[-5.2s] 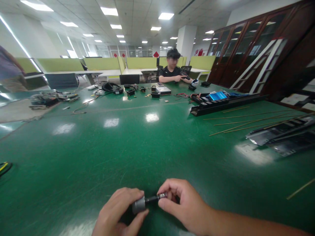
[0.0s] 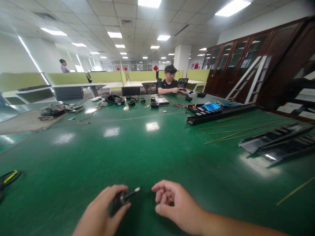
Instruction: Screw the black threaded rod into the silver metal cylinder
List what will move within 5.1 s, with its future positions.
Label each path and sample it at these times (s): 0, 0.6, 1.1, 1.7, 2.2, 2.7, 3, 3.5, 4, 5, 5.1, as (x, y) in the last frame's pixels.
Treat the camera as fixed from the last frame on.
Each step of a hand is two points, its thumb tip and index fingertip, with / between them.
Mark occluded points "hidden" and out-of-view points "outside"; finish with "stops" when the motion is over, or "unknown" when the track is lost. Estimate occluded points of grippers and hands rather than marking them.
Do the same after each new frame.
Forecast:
silver metal cylinder with black shaft: hidden (145, 198) (149, 203) (149, 201) (148, 202) (147, 202) (147, 202) stops
right hand: (158, 214)/(152, 193) (164, 209)/(155, 188) (163, 208)/(154, 200) (160, 207)/(155, 201) (160, 206)/(155, 201) (160, 206)/(155, 201) (160, 207)/(155, 202) (161, 207)/(156, 202) (160, 206)/(155, 201) stops

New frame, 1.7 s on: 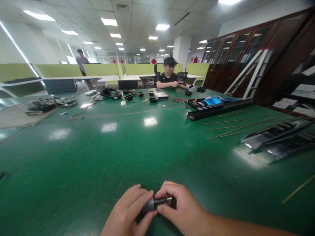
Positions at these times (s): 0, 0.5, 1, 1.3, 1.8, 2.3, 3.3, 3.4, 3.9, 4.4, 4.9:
silver metal cylinder with black shaft: (149, 205) (148, 206) (147, 206) (147, 206) (146, 206) (145, 206) (144, 206) (144, 206) (144, 206) stops

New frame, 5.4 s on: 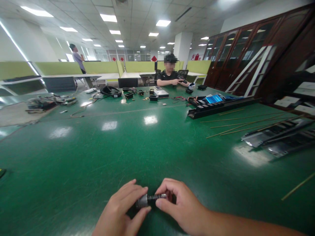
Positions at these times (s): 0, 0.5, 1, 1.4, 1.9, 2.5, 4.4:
right hand: (158, 204)/(157, 201) (158, 205)/(157, 202) (158, 206)/(157, 202) (159, 206)/(157, 203) (159, 206)/(157, 203) (159, 209)/(156, 204) (156, 210)/(156, 209)

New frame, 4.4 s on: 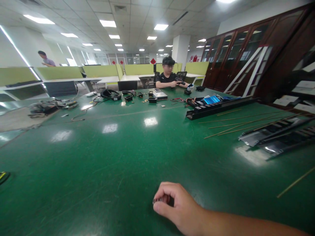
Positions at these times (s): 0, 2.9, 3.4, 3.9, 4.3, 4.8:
black threaded rod: hidden hidden hidden hidden (151, 199) (156, 203)
right hand: (155, 209)/(155, 208) outside outside (160, 221)/(150, 187) (161, 218)/(151, 191) (156, 219)/(150, 207)

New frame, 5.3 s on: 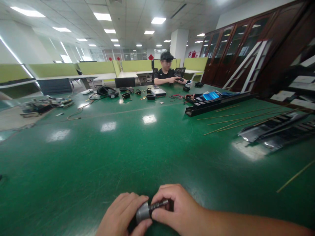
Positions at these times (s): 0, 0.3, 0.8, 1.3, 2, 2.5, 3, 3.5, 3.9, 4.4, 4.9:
silver metal cylinder with black shaft: (143, 212) (141, 211) (141, 211) (139, 211) (139, 211) (138, 211) (138, 211) (137, 211) (135, 211) (134, 210) (132, 211)
left hand: (150, 221)/(149, 202) (148, 219)/(147, 200) (147, 221)/(147, 202) (147, 222)/(145, 201) (146, 219)/(146, 199) (144, 220)/(145, 201) (144, 220)/(145, 200) (144, 221)/(144, 200) (143, 217)/(144, 199) (140, 220)/(142, 201) (139, 219)/(142, 202)

